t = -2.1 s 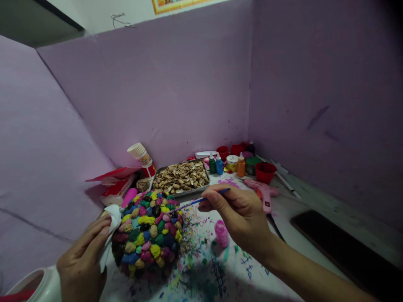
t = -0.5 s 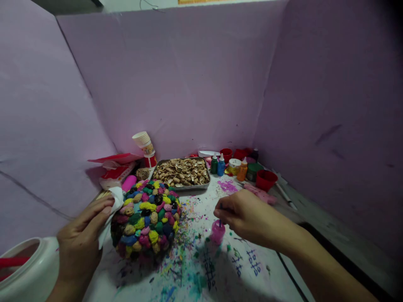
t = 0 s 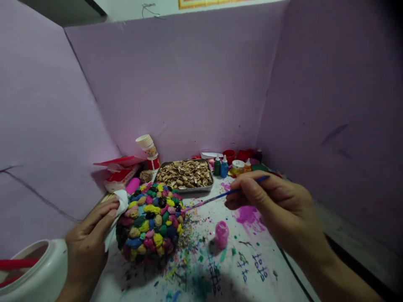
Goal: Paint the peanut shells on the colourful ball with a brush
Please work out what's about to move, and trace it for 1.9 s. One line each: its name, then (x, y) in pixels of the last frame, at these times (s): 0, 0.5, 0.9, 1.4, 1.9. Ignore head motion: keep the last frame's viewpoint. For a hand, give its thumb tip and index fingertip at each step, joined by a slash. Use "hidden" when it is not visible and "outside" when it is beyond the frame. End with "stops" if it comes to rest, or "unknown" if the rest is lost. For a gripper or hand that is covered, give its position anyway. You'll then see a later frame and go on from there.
blue paintbrush: (224, 195) (210, 199) (210, 201) (215, 199) (212, 197)
left hand: (109, 227)/(120, 212) (106, 219)/(118, 210) (109, 221)/(119, 210) (105, 229)/(119, 211) (108, 228)/(120, 211)
right hand: (239, 177)/(234, 190) (219, 192)/(213, 201) (221, 193)/(215, 201) (222, 192)/(215, 202) (221, 189)/(216, 197)

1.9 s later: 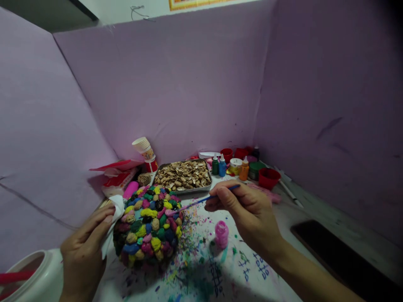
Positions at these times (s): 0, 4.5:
colourful peanut shell ball: (148, 226) (121, 215)
blue paintbrush: (207, 198) (170, 182)
right hand: (216, 189)/(212, 198) (171, 191)/(169, 182)

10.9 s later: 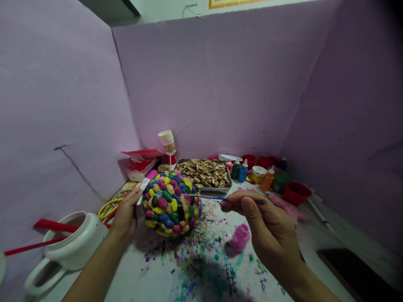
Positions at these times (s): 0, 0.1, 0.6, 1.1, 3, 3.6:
blue paintbrush: (222, 199) (221, 199) (223, 202) (224, 204) (252, 222) (262, 173)
right hand: (242, 199)/(229, 201) (241, 201)/(226, 204) (243, 206)/(227, 206) (248, 211)/(232, 213) (251, 206)/(263, 230) (315, 170)/(295, 174)

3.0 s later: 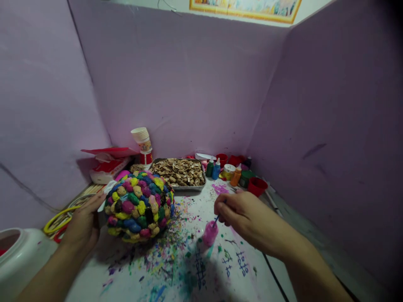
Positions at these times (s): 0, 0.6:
blue paintbrush: (218, 217) (225, 171)
right hand: (217, 203)/(226, 224) (263, 168)/(250, 171)

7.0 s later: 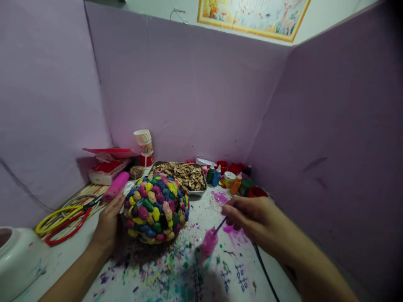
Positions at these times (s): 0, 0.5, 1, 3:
blue paintbrush: (223, 221) (224, 205) (207, 210) (210, 206)
right hand: (222, 207)/(229, 227) (248, 191)/(237, 199) (223, 210)/(214, 214) (222, 203)/(215, 213)

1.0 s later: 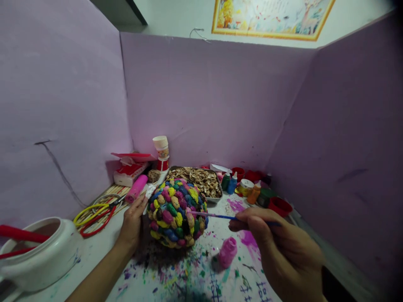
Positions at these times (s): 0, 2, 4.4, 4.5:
blue paintbrush: (230, 218) (232, 214) (242, 207) (234, 209)
right hand: (247, 219)/(238, 223) (245, 212)/(238, 222) (264, 198)/(253, 206) (253, 204)/(244, 209)

